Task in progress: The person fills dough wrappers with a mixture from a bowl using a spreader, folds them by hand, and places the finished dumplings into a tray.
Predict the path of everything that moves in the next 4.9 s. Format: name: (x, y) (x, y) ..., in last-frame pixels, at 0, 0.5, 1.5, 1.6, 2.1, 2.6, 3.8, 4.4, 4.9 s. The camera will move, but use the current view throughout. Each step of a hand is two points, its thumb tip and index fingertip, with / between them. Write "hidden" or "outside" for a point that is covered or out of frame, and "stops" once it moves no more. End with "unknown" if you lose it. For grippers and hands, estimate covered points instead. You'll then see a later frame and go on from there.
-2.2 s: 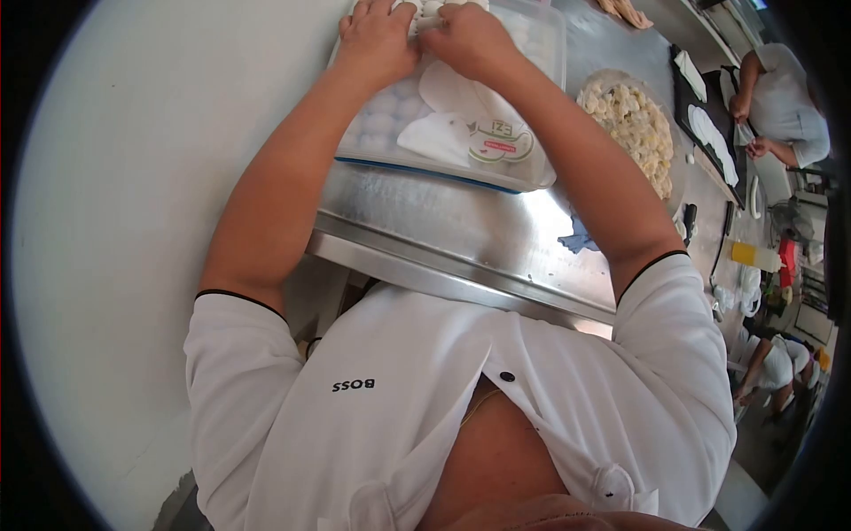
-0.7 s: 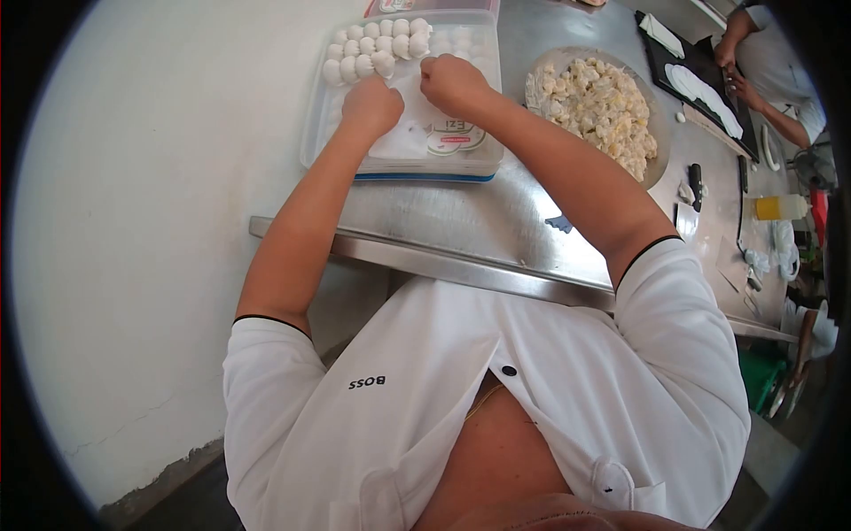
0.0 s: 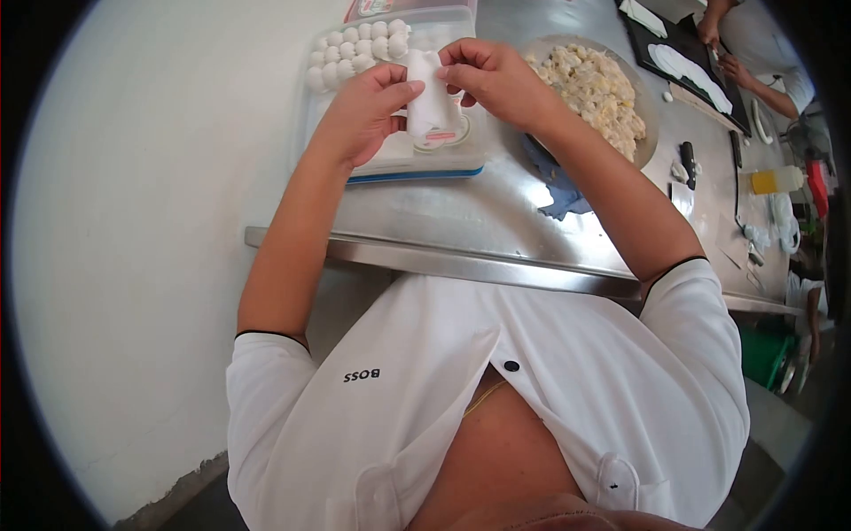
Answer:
round white dough wrapper: (428, 96) (461, 136) (493, 174) (495, 177) (495, 179) (496, 170) (486, 173) (345, 79) (369, 131)
round white dough wrapper: hidden hidden hidden hidden hidden hidden (519, 166) (524, 145) (515, 144)
left hand: (422, 81)/(428, 79) (431, 120)/(448, 110) (478, 161)/(483, 149) (478, 166)/(485, 152) (480, 164)/(483, 152) (477, 157)/(483, 147) (457, 151)/(471, 143) (346, 93)/(345, 88) (437, 129)/(431, 117)
right hand: (439, 69)/(436, 71) (468, 150)/(480, 124) (500, 175)/(501, 174) (497, 174)/(500, 178) (508, 163)/(501, 170) (511, 155)/(501, 163) (518, 148)/(497, 140) (538, 125)/(524, 109) (539, 124)/(514, 111)

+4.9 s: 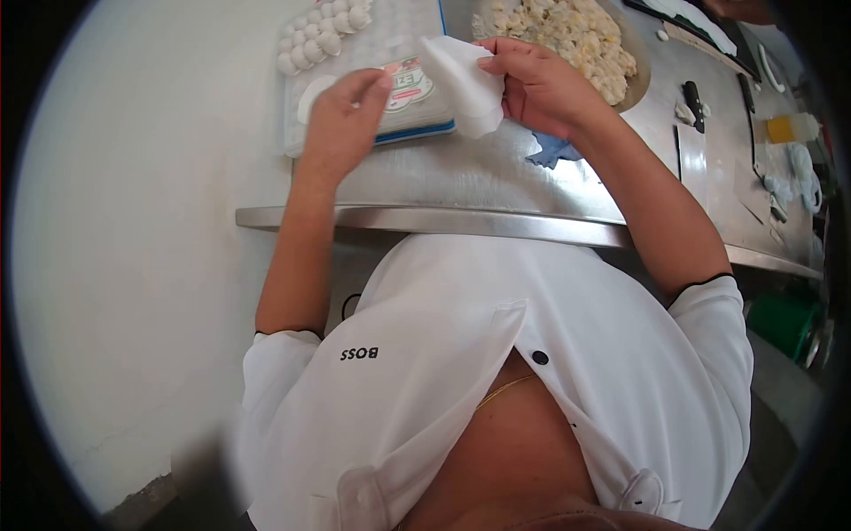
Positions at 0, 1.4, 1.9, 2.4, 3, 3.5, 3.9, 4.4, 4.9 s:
round white dough wrapper: (465, 85) (445, 116) (440, 112) (436, 111) (438, 119) (439, 121) (441, 122) (425, 103) (444, 70)
white dough wrapper / dumpling: hidden hidden hidden hidden hidden hidden hidden (488, 77) (518, 52)
left hand: (383, 85)/(382, 75) (432, 98)/(429, 71) (420, 96)/(417, 70) (414, 96)/(414, 71) (422, 101)/(422, 77) (418, 102)/(420, 76) (417, 102)/(421, 76) (391, 82)/(401, 80) (427, 48)/(429, 49)
right hand: (484, 58)/(462, 53) (459, 102)/(457, 111) (477, 93)/(464, 91) (461, 103)/(489, 111) (448, 113)/(455, 119) (452, 101)/(457, 115) (456, 102)/(454, 109) (504, 41)/(496, 48) (526, 21)/(518, 27)

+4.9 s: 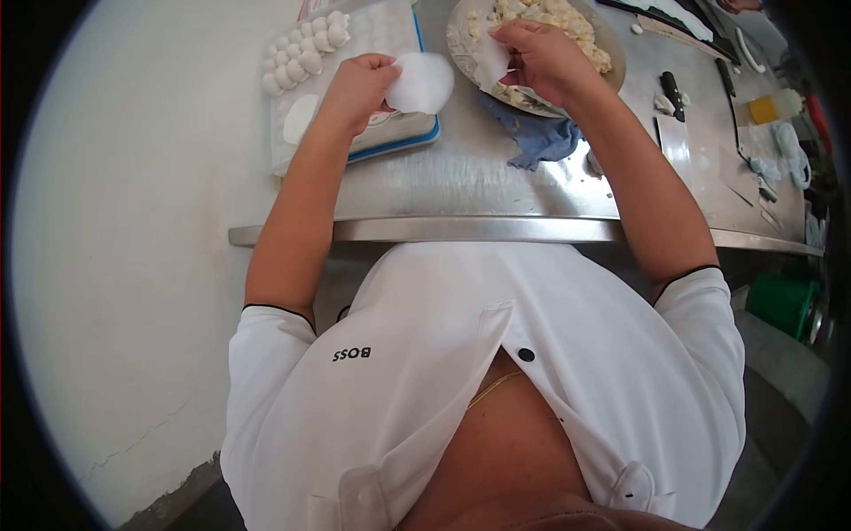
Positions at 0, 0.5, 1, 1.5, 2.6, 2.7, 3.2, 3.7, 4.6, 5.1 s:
white dough wrapper / dumpling: (489, 58) (428, 122) (470, 145) (477, 141) (502, 110) (500, 112) (466, 91) (450, 96) (451, 111) (459, 117)
flat metal spreader: (570, 119) (570, 119) (549, 105) (558, 100) (541, 114) (547, 124) (559, 116) hidden hidden hidden
left hand: (402, 62)/(405, 62) (416, 77)/(444, 87) (452, 130)/(453, 139) (469, 108)/(477, 117) (482, 70)/(490, 75) (477, 72)/(488, 76) (433, 57)/(463, 57) (399, 63)/(446, 54) (431, 87)/(453, 81) (448, 97)/(471, 100)
right hand: (495, 28)/(488, 34) (433, 165)/(436, 142) (594, 131)/(583, 125) (600, 117)/(589, 107) (585, 155)/(571, 135) (587, 161)/(572, 139) (613, 156)/(597, 131) (493, 135)/(493, 109) (484, 115)/(484, 101) (489, 119)/(487, 112)

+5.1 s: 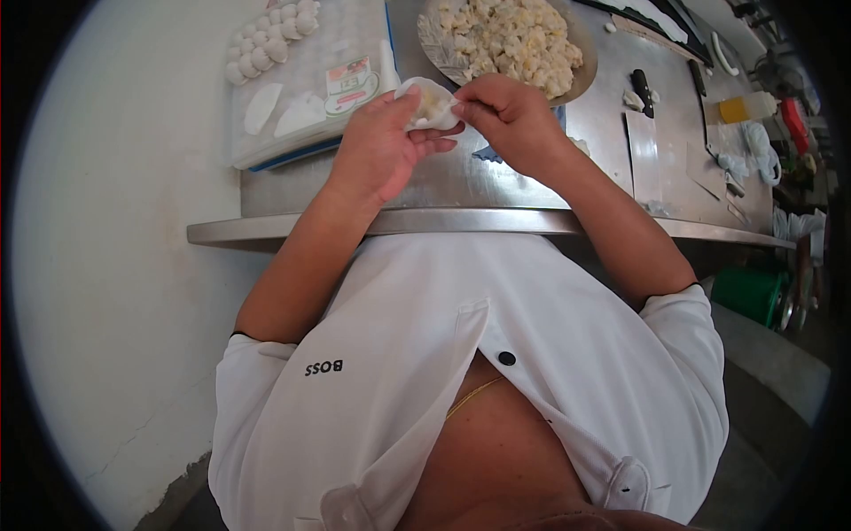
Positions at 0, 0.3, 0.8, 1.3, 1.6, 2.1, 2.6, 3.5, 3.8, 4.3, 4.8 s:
white dough wrapper / dumpling: (428, 105) (435, 116) (435, 111) (431, 121) (434, 126) (437, 125) (441, 122) (445, 121) (446, 120) (449, 116) (436, 123)
left hand: (418, 84)/(441, 88) (429, 98)/(447, 103) (446, 106)/(444, 98) (440, 108)/(439, 105) (443, 115)/(442, 111) (443, 119)/(440, 111) (446, 117)/(442, 109) (442, 114)/(440, 104) (442, 115)/(442, 107) (438, 110)/(439, 103) (418, 93)/(450, 104)
right hand: (460, 107)/(457, 101) (460, 114)/(459, 112) stops

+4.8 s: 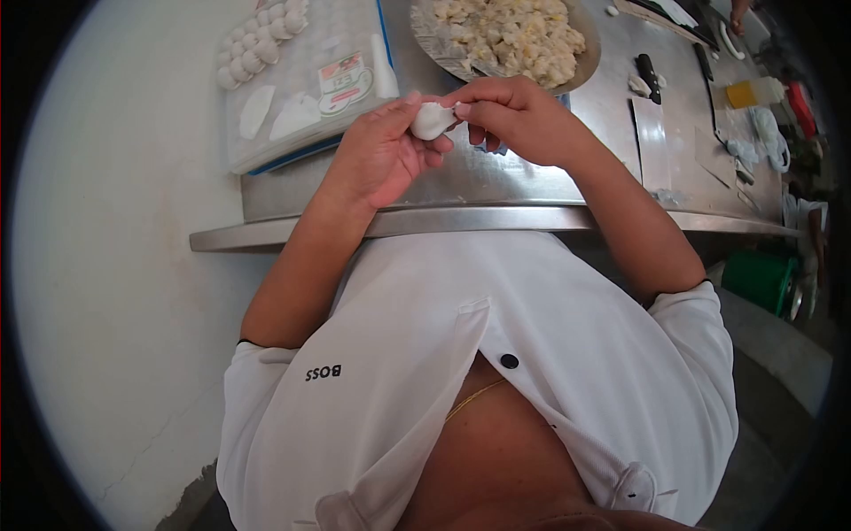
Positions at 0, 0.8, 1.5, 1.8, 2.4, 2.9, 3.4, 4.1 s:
white dough wrapper / dumpling: (432, 119) (435, 105) (434, 112) (424, 118) (300, 56) (286, 34) (279, 40) (272, 47)
left hand: (411, 90)/(446, 99) (425, 96)/(430, 81) (413, 87)/(444, 96) (404, 89)/(434, 99) (258, 63)/(263, 62) (277, 49)/(266, 32) (267, 55)/(260, 39) (260, 60)/(251, 45)
right hand: (460, 114)/(450, 112) (452, 97)/(458, 117) (452, 105)/(449, 109) (442, 105)/(444, 110) (297, 65)/(306, 44) (283, 39)/(296, 28) (274, 46)/(288, 33) (272, 54)/(280, 42)

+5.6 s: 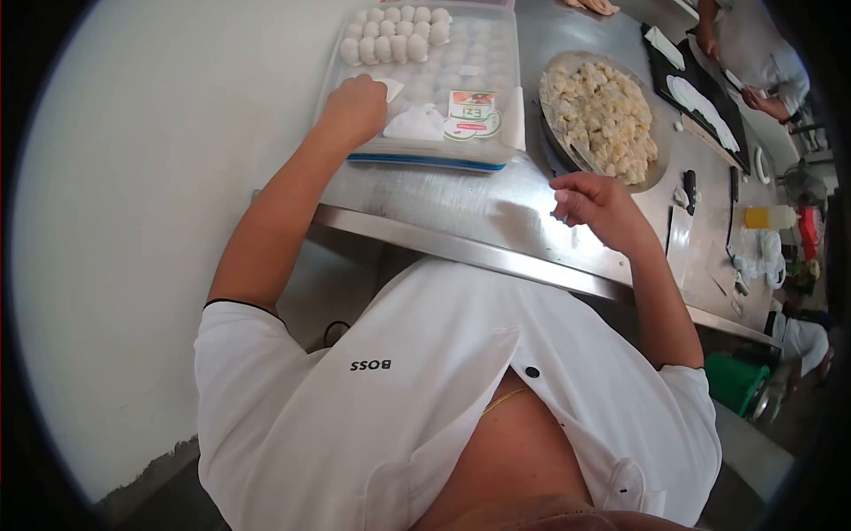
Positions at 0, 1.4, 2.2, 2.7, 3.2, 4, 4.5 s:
round white dough wrapper: (390, 90) (601, 180) (572, 200) (581, 191) (569, 208) (563, 183) (559, 172)
flat metal spreader: (574, 157) hidden hidden hidden (603, 174) stops
left hand: (381, 97)/(373, 97) (551, 173)/(551, 172) (560, 189)/(572, 186) (542, 173)/(546, 180) (568, 183)/(571, 189) (563, 148)/(562, 158) (557, 133)/(553, 142)
right hand: (561, 187)/(553, 190) (599, 168)/(590, 162) (579, 188)/(581, 178) (602, 165)/(588, 166) (618, 205)/(624, 190) (629, 185)/(620, 173) (632, 189)/(621, 175)

